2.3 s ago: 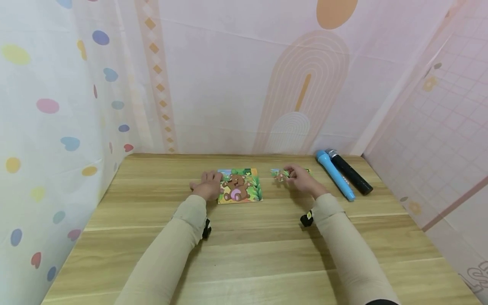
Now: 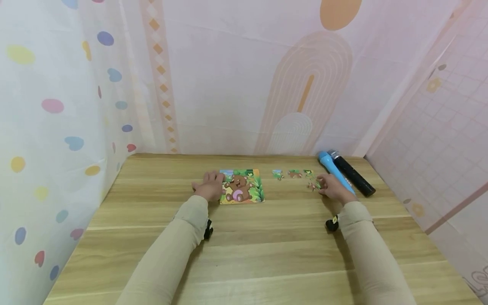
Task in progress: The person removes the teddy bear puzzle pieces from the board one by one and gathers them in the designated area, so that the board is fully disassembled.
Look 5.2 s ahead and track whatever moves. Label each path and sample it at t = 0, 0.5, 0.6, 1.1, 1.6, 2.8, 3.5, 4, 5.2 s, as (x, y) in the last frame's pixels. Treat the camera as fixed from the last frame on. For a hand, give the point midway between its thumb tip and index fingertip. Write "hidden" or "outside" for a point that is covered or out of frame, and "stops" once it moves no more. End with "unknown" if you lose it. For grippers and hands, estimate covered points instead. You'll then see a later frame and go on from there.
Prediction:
right hand: (305, 183) (277, 174) (268, 176) (237, 181) (233, 183) (232, 182) stops

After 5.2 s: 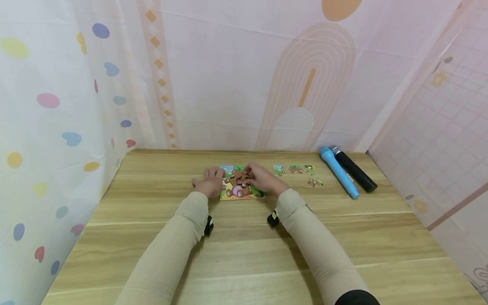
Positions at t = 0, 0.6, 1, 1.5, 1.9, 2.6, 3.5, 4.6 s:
brown puzzle piece with bear chest: (242, 179) (254, 176) (265, 175) (279, 177) (291, 177) (297, 178) (300, 180) (300, 182)
right hand: (234, 176) (245, 175) (255, 174) (271, 175) (282, 175) (290, 177) (288, 179) (224, 180)

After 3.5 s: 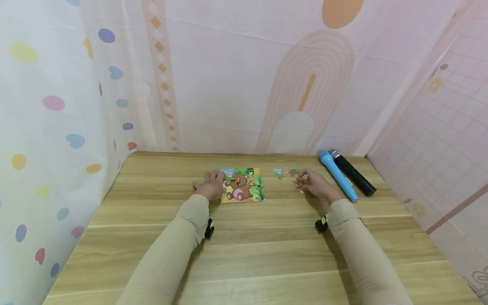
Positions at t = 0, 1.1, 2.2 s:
right hand: (288, 182) (225, 183) (223, 181)

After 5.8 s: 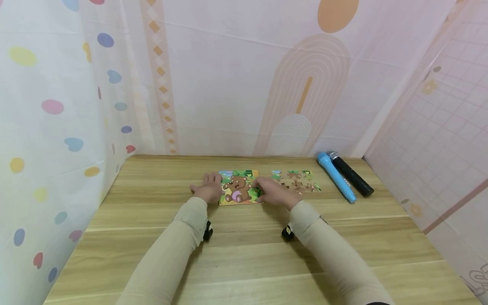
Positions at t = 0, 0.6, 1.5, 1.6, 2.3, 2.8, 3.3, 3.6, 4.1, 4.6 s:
green leafy corner puzzle piece: (255, 195) (255, 194) (254, 194) (254, 193) (276, 191) (309, 192) (320, 201) (320, 201) (321, 202) hidden
right hand: (244, 193) (242, 194) (242, 192) (242, 191) (266, 189) (298, 191) (311, 200) (310, 200) (309, 200) (272, 193)

